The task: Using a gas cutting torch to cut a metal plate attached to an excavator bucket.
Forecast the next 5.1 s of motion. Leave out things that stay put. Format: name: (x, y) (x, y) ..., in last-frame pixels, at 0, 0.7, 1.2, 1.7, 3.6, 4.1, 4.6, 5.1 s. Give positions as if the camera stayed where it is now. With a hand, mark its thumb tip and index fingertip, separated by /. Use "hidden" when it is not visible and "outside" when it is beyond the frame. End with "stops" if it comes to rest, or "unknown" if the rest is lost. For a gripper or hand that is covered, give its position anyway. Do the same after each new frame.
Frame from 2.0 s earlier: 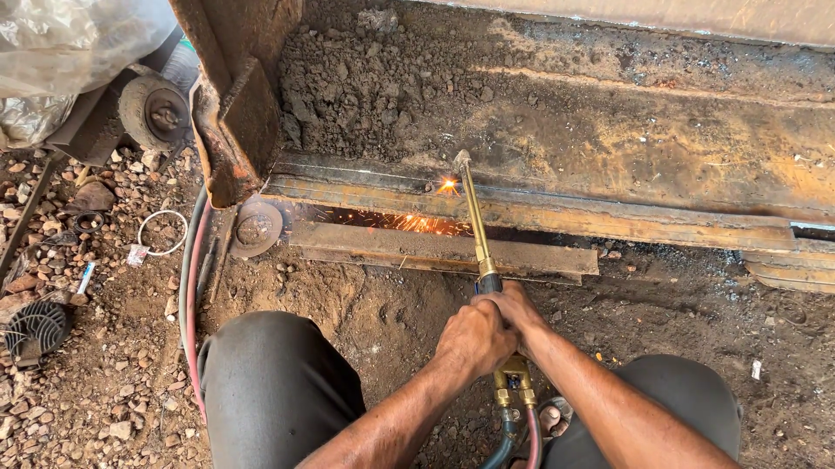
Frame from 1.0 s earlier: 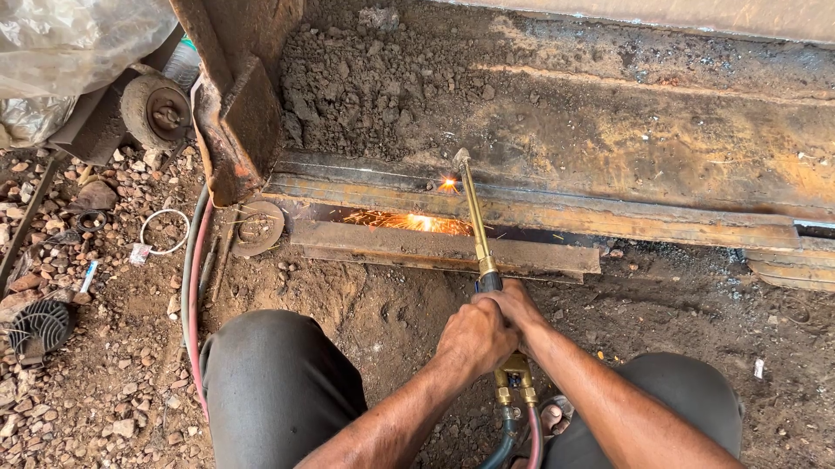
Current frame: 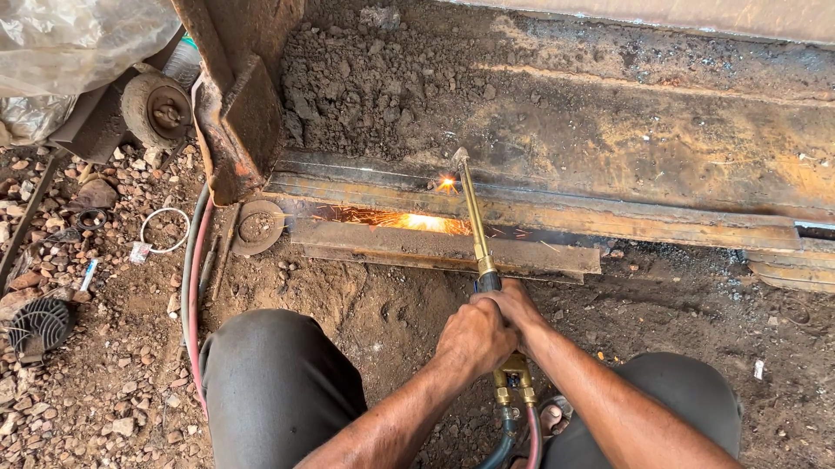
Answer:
brass gas cutting torch: (488, 271) (487, 272) (485, 274) (487, 269) (518, 256) (502, 259) (432, 275) (380, 276)
right hand: (475, 299)/(485, 302) (475, 301)/(485, 304) (472, 300)/(484, 304) (474, 292)/(482, 299) (476, 267)/(484, 261) (455, 277)/(470, 263) (399, 308)/(409, 293) (363, 307)/(362, 297)

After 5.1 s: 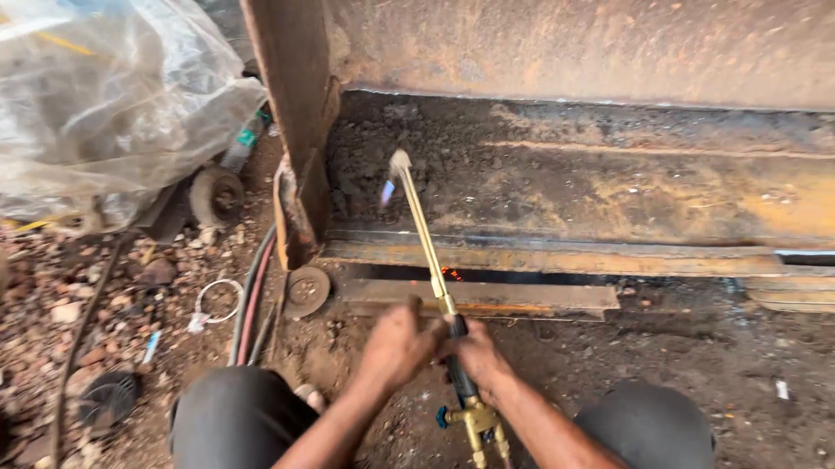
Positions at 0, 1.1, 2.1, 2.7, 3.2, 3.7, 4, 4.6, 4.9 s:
brass gas cutting torch: (453, 317) (491, 320) stops
left hand: (446, 322)/(420, 310) (502, 338)/(484, 339) (503, 338)/(482, 343) (503, 337)/(484, 343) (502, 338)/(483, 338) stops
right hand: (441, 344)/(438, 337) (489, 334)/(490, 346) (489, 337)/(491, 344) (489, 338)/(491, 348) (489, 338)/(492, 347) (490, 339)/(490, 348) (490, 339)/(489, 346) stops

